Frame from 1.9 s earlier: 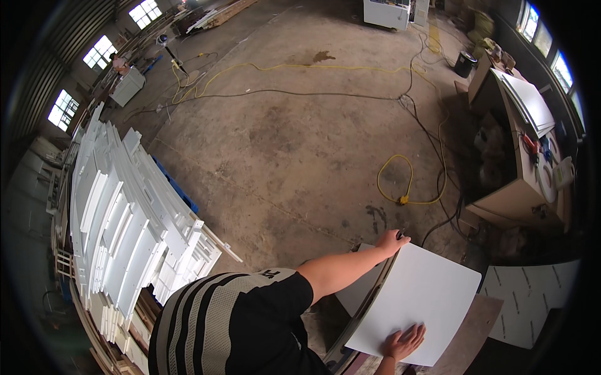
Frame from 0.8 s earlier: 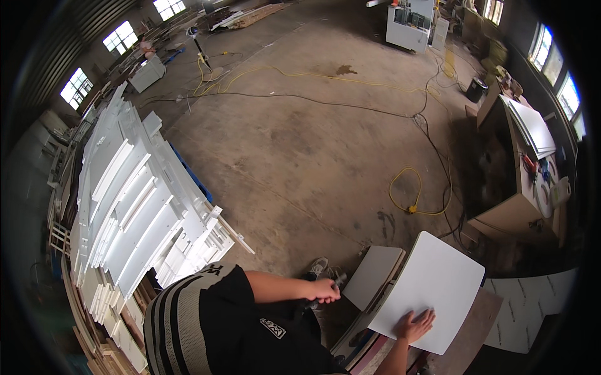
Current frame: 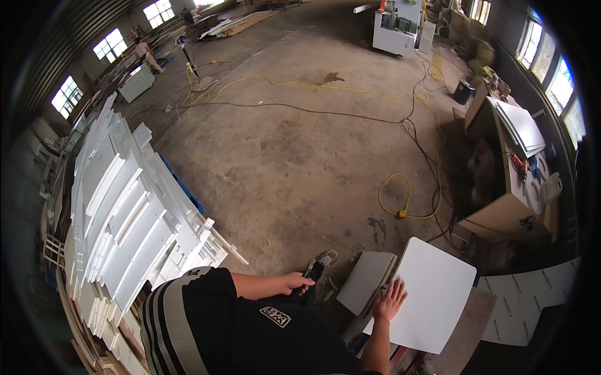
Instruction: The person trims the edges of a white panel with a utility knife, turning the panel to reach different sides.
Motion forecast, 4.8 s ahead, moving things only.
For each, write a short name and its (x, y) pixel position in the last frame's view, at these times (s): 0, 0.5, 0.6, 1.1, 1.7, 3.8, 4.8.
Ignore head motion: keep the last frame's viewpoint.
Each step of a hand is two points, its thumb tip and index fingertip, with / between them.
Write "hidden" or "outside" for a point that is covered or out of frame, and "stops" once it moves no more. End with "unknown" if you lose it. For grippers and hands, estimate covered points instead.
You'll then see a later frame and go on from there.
white panel: (425, 293) (433, 295) (429, 303) (426, 301) (437, 289) (417, 308) (418, 304)
black utility knife: (309, 277) (300, 237) (304, 231) (387, 224) (414, 223) (332, 255) (381, 237)
left hand: (314, 283)/(308, 285) (310, 243)/(306, 245) (314, 234)/(310, 236) (393, 231)/(389, 233) (426, 232)/(424, 234) (340, 260)/(333, 262) (383, 242)/(376, 245)
right hand: (379, 293)/(393, 281) (410, 252)/(420, 243) (423, 257)/(434, 253) (379, 305)/(398, 311) (360, 314)/(371, 325) (413, 320)/(422, 321) (415, 303)/(433, 300)

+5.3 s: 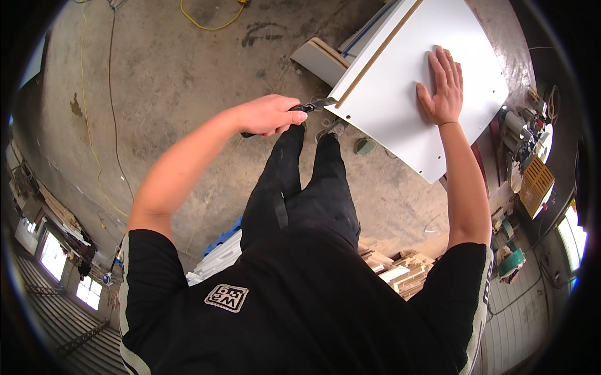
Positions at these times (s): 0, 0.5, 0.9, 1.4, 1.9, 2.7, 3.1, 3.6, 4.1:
white panel: (423, 80) (421, 79) (421, 84) (416, 100) (413, 109) (420, 95) (419, 97) (419, 99) (417, 104)
black utility knife: (293, 112) (312, 124) (362, 152) (396, 180) (409, 191) (280, 135) (296, 112) (341, 136) (373, 155)
left hand: (306, 115)/(291, 122) (323, 130)/(308, 134) (370, 160)/(352, 161) (401, 186)/(386, 185) (417, 193)/(409, 197) (301, 119)/(293, 116) (312, 101)/(303, 106) (356, 125)/(347, 126) (385, 147)/(375, 149)
right hand: (419, 81)/(429, 51) (419, 80)/(429, 51) (416, 79)/(427, 49) (410, 78)/(425, 48) (406, 70)/(422, 40) (414, 68)/(424, 42) unknown

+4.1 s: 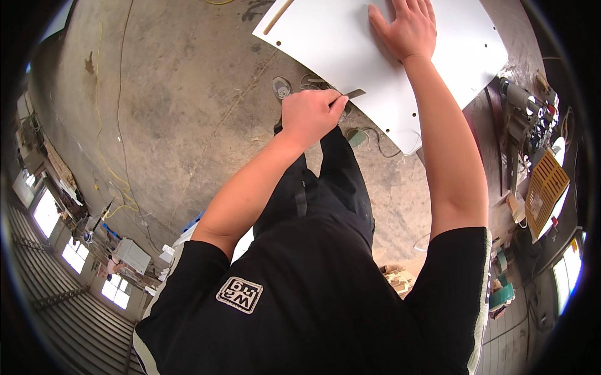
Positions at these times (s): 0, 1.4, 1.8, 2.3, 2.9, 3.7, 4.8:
white panel: (385, 52) (382, 67) (382, 71) (382, 71) (379, 64) (378, 44) (375, 45)
black utility knife: (326, 104) (329, 108) (352, 130) (386, 162) (331, 145) (258, 34) (304, 98)
left hand: (341, 94)/(332, 99) (340, 113)/(339, 111) (361, 138)/(355, 138) (392, 166)/(380, 167) (344, 144)/(339, 143) (272, 37)/(270, 37) (313, 108)/(305, 109)
right hand: (373, 10)/outside (381, 28)/outside (424, 68)/(434, 41) (425, 67)/(434, 42) (406, 61)/(423, 38) (390, 56)/(396, 26) (391, 56)/(393, 27)

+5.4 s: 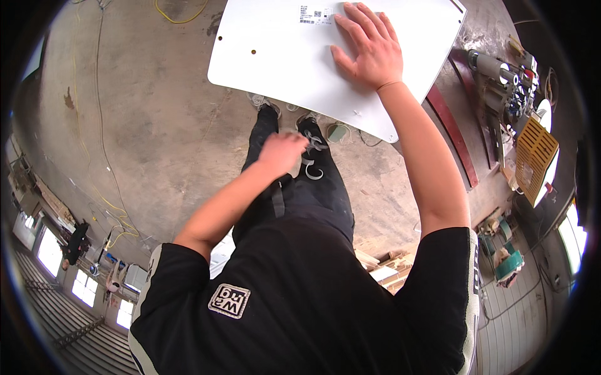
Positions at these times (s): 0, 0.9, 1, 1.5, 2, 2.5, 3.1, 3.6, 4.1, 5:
white panel: (331, 54) (334, 58) (335, 58) (335, 59) (336, 59) (332, 60) (325, 7) outside (344, 9) (321, 31)
black utility knife: (299, 143) (281, 108) (272, 102) (289, 109) (285, 112) (324, 151) (258, 140) (271, 150) (244, 137) (255, 84)
left hand: (304, 149)/(302, 142) (290, 102)/(282, 116) (285, 99)/(277, 114) (301, 105)/(294, 119) (299, 117)/(291, 122) (328, 154)/(319, 152) (267, 134)/(270, 140) (279, 150)/(279, 155) (251, 135)/(254, 140) (265, 89)/(256, 100)
right hand: (335, 44)/(337, 15) (379, 62)/(375, 35) (380, 62)/(376, 35) (378, 62)/(374, 34) (377, 60)/(374, 34) (375, 60)/(374, 33) (364, 48)/(369, 21) (369, 31)/(375, 2) (371, 45)/(383, 16) (368, 45)/(372, 14)

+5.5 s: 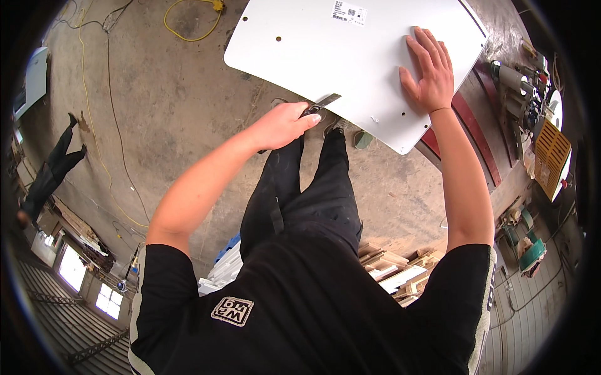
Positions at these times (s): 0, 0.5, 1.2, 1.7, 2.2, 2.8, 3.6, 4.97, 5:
white panel: (359, 56) (359, 59) (360, 66) (367, 71) (353, 50) (363, 45) (364, 48) stops
black utility knife: (306, 112) (310, 113) (375, 153) (384, 158) (294, 141) (231, 74) (188, 68) (280, 118) (283, 118)
left hand: (318, 118)/(303, 125) (322, 120)/(306, 128) (382, 158)/(370, 162) (392, 163)/(386, 161) (311, 138)/(305, 131) (249, 70)/(249, 73) (200, 50)/(202, 60) (291, 124)/(281, 125) (294, 126)/(283, 126)
right hand: (403, 66)/(406, 35) (402, 65)/(405, 34) (397, 62)/(403, 35) (395, 61)/(404, 32) (354, 93)/(374, 62) (373, 67)/(373, 34) (381, 71)/(376, 39) stops

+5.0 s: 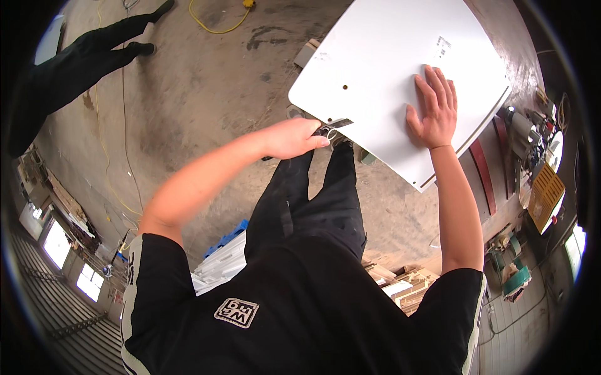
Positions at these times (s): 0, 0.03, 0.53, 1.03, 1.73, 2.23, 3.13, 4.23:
white panel: (402, 86) (402, 86) (400, 97) (400, 112) (414, 86) (411, 70) (410, 75) (412, 58)
black utility knife: (315, 133) (317, 134) (351, 156) (389, 182) (273, 132) (296, 132) (266, 119) outside
left hand: (326, 141)/(314, 140) (328, 143)/(316, 141) (363, 165)/(353, 160) (398, 191)/(385, 187) (286, 120)/(286, 122) (318, 137)/(309, 131) (261, 113)/(279, 112) outside
right hand: (411, 105)/(415, 75) (411, 105)/(414, 75) (404, 101)/(410, 73) (402, 103)/(412, 71) (407, 96)/(416, 74) (427, 95)/(445, 76) (410, 61)/(423, 37) (407, 52)/(431, 30)

